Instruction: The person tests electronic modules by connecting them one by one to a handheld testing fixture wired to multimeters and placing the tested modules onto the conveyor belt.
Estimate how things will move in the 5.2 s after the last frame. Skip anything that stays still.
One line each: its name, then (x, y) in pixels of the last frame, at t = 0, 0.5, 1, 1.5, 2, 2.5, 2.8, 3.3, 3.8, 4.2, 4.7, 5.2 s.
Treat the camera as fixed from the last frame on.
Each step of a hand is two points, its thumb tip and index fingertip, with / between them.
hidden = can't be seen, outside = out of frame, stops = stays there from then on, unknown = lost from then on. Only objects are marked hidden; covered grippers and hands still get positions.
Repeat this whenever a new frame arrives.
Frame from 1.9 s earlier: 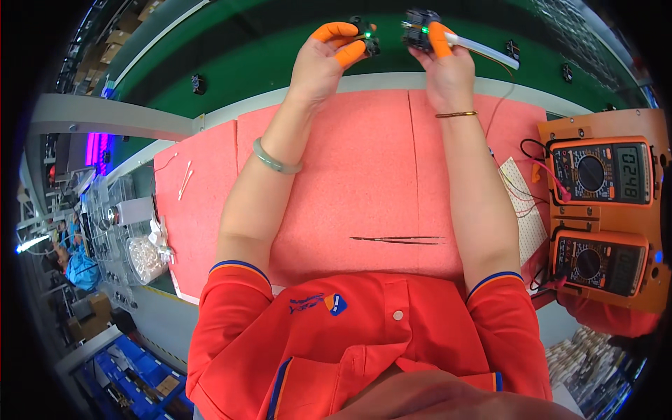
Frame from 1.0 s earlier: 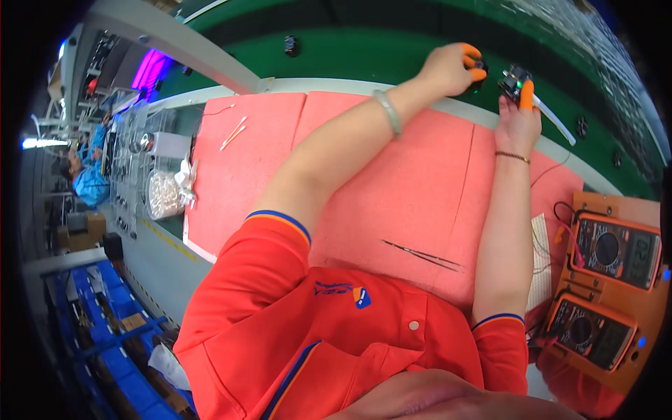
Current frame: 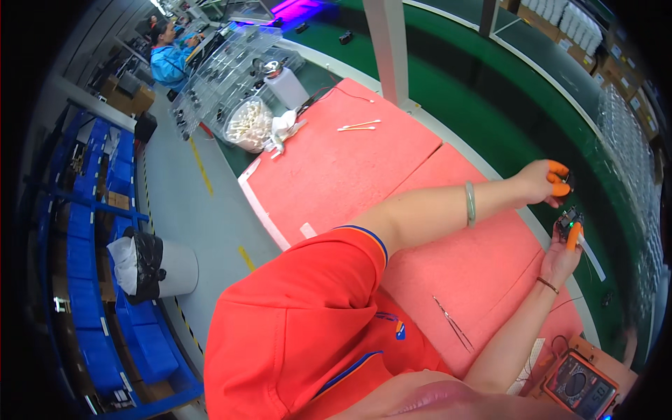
handheld test fixture with white tube: (575, 225) (576, 240) (569, 216) (570, 217) (568, 216) (572, 227) (572, 225) (574, 227) (573, 225) (570, 221) (562, 210) (568, 220)
black electronic module: (566, 223) (563, 232) (532, 177) (536, 183) (542, 178) (545, 185) (544, 170) (550, 186) (581, 230) stops
black electronic module: (566, 183) (561, 198) (582, 233) (582, 231) (578, 238) (590, 248) (590, 245) (589, 243) (592, 247) (597, 272) (590, 264) (590, 253)
black electronic module: hidden hidden (506, 131) (506, 131) (506, 131) (506, 131) (506, 131) (506, 131) (523, 148) (530, 155) (555, 204) (569, 220)
left hand: (566, 189)/(566, 175) (558, 207)/(557, 191) (547, 187)/(551, 184) (544, 188)/(549, 186) (551, 203)/(553, 197) (567, 215)/(581, 202) (567, 198)/(576, 189) (563, 217)/(575, 194) (473, 101)/(471, 84) (524, 159)/(528, 149) (545, 204)/(548, 198) (553, 212)/(557, 204)
right hand: (575, 229)/(577, 220) (573, 230)/(574, 222) (568, 214)/(571, 214) (573, 214)/(569, 210) (570, 216)/(571, 211) (576, 225)/(577, 222) (576, 225)/(577, 221) (576, 226)/(577, 221) (577, 227)/(577, 222) (574, 219)/(573, 218) (562, 205)/(563, 205) (570, 217)/(571, 216)

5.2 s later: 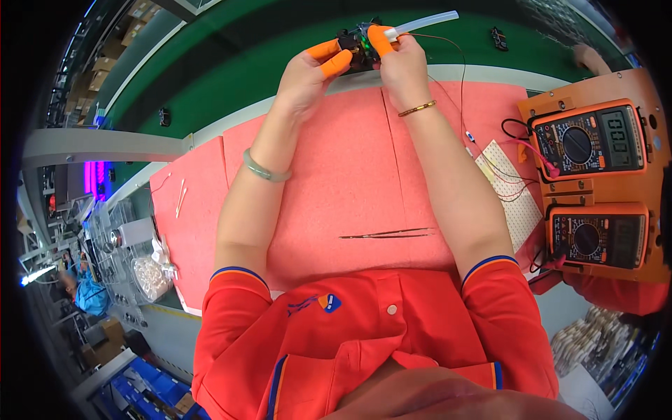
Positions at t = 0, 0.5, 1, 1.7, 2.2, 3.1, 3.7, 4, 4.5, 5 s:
handheld test fixture with white tube: (376, 39) (371, 38) (355, 38) (400, 28) (394, 25) (386, 31) (356, 36) (374, 40) (376, 36) (412, 22)
black electronic module: (363, 46) (351, 40) (340, 37) (343, 35) (341, 27) hidden hidden hidden (462, 31) (462, 31)
black electronic module: (349, 44) (347, 57) (341, 51) (383, 31) (380, 29) (372, 35) (338, 35) (357, 39) (348, 35) (331, 36)
black electronic module: (164, 117) (164, 117) (164, 117) (164, 117) (164, 117) (233, 62) (354, 50) (357, 56) (355, 49) (334, 50)
left hand: (346, 55)/(347, 44) (342, 54)/(345, 41) (330, 49)/(332, 39) (329, 50)/(325, 16) (336, 35)/(341, 18) (233, 69)/(233, 59) (332, 51)/(340, 39) (344, 50)/(348, 39) (340, 45)/(344, 38) (326, 44)/(332, 35)
right hand: (370, 35)/(376, 32) (378, 34)/(371, 29) (359, 45)/(359, 31) (399, 31)/(399, 24) (397, 30)/(402, 23) (383, 34)/(391, 32) (360, 40)/(365, 37) (375, 40)/(375, 39) (385, 42)/(377, 35) (419, 22)/(411, 19)

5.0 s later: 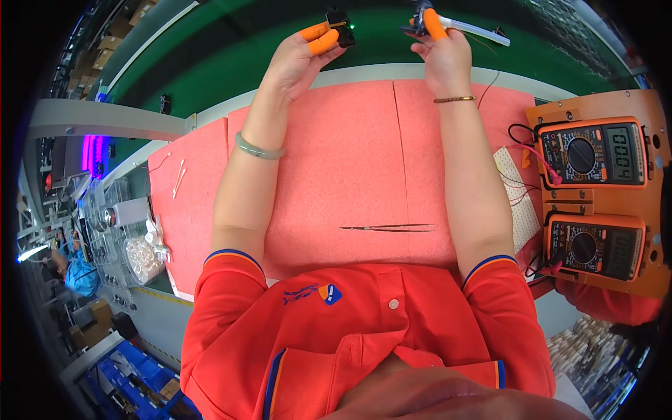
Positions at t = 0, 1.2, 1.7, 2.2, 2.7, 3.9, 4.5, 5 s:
handheld test fixture with white tube: (423, 19) (415, 21) (432, 23) (396, 24) (374, 25) (411, 24) stops
black electronic module: (339, 27) (369, 21) (471, 32) stops
black electronic module: (344, 40) (402, 22) (419, 26) (390, 27) (362, 28) (359, 22) (371, 19) (360, 23)
black electronic module: (165, 103) (165, 103) (165, 103) (331, 24) (385, 42) (396, 15) (388, 20) (381, 21)
left hand: (335, 34)/(341, 26) (353, 18)/(364, 13) (229, 48)/(226, 49) (308, 36)/(307, 22) (344, 41)/(348, 30) (352, 29)/(349, 10) (363, 21)/(361, 13) (195, 61)/(190, 62)
right hand: (430, 19)/(422, 15) (416, 24)/(421, 18) (434, 28)/(435, 25) (397, 26)/(405, 26) (374, 28)/(379, 25) (410, 25)/(412, 19) (413, 23)/(418, 20) (414, 26)/(418, 21)

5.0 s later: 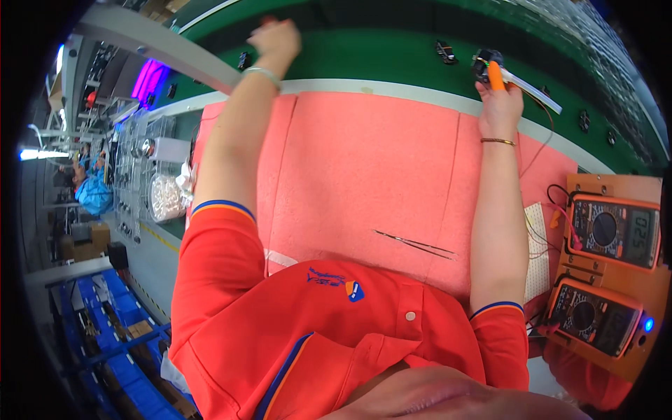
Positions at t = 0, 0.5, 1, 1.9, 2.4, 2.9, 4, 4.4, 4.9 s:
handheld test fixture with white tube: (494, 67) (479, 62) (459, 60) (497, 67) (491, 69) (488, 66) (476, 66) (477, 72) (483, 71)
black electronic module: (482, 66) (500, 74) (484, 67) (452, 43) (461, 44) (464, 60) hidden hidden hidden
black electronic module: (244, 61) (418, 38) (480, 79) (490, 64) (483, 66) (484, 65) (421, 53) (450, 57) (428, 52)
left hand: (285, 31)/(280, 29) (388, 43)/(388, 31) (432, 64)/(439, 56) (433, 51)/(434, 40) (431, 41)/(442, 36) (440, 50)/(441, 38) (404, 52)/(405, 41) (434, 59)/(455, 52) (428, 59)/(419, 46)
right hand: (494, 72)/(498, 69) (480, 68)/(485, 66) (458, 61)/(459, 59) (495, 71)/(498, 66) (490, 74)/(495, 68) (490, 72)/(492, 67) (479, 70)/(478, 67) (481, 74)/(479, 70) (485, 76)/(483, 69)

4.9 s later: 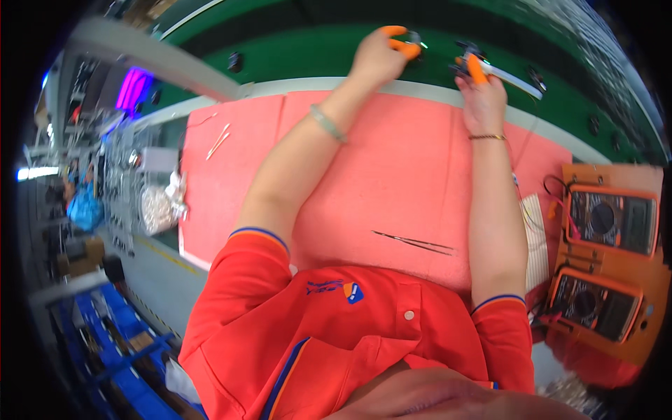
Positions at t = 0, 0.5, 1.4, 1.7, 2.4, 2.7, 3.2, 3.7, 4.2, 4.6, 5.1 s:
handheld test fixture with white tube: (471, 61) (462, 59) (460, 56) (450, 55) (387, 58) (393, 52) (406, 40) (423, 25) (366, 96) (423, 48) (410, 30)
black electronic module: (414, 44) (539, 86) stops
black electronic module: (235, 62) (308, 47) (445, 54) (450, 57) (461, 66) (430, 52) (368, 33) (302, 23) (291, 84) (405, 48) (398, 32)
black electronic module: hidden hidden hidden hidden (244, 71) (244, 71) (244, 71) (244, 71) (244, 71) (244, 71) (290, 43)
white sticker sheet: (532, 241) (532, 241) (532, 241) (532, 241) (532, 241) (532, 241) (532, 241) (526, 254) (537, 243) (534, 251) (536, 237)
left hand: (415, 52)/(404, 38) (254, 47)/(253, 40) (421, 26)/(413, 10) (387, 4)/outside (257, 57)/(257, 20) (290, 61)/(279, 23) (486, 131)/(495, 114) (498, 222)/(509, 215) (510, 244)/(524, 236) (488, 213)/(509, 201) (259, 58)/(255, 47)
right hand: (474, 66)/(471, 59) (467, 63)/(466, 56) (463, 59)/(460, 51) (472, 61)/(467, 54) (205, 86)/(208, 80) (257, 60)/(258, 56) (543, 36)/(535, 29) (430, 56)/(426, 26) (379, 134)/(384, 89) (445, 51)/(428, 28) (418, 32)/(415, 27)

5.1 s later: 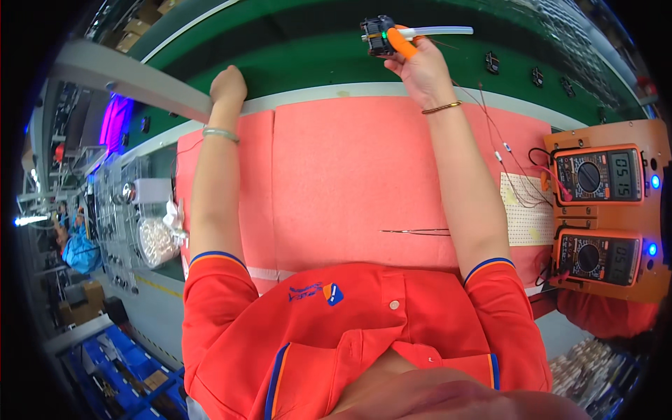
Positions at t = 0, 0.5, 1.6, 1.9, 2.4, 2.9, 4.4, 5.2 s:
handheld test fixture with white tube: (386, 34) (354, 47) (426, 50) (414, 53) (439, 49) (455, 48) (422, 46) (426, 50)
black electronic module: (375, 37) (341, 47) (395, 48) (397, 48) (407, 49) (418, 49) hidden hidden
black electronic module: (277, 58) (321, 33) (407, 61) (406, 63) (429, 49) (437, 50) (451, 55) (431, 54)
black electronic module: hidden hidden hidden (213, 85) (213, 85) (213, 85) (429, 53) (424, 51)
left hand: (239, 77)/(234, 67) (317, 36)/(312, 25) (396, 54)/(397, 46) (393, 57)/(389, 49) (399, 67)/(397, 29) (420, 56)/(412, 41) (382, 50)/(381, 41) (397, 55)/(398, 49)
right hand: (395, 35)/(391, 30) (355, 41)/(357, 41) (432, 52)/(427, 43) (421, 49)/(419, 44) (445, 52)/(443, 44) (460, 50)/(460, 45) (423, 46)/(428, 44) (433, 52)/(430, 44)

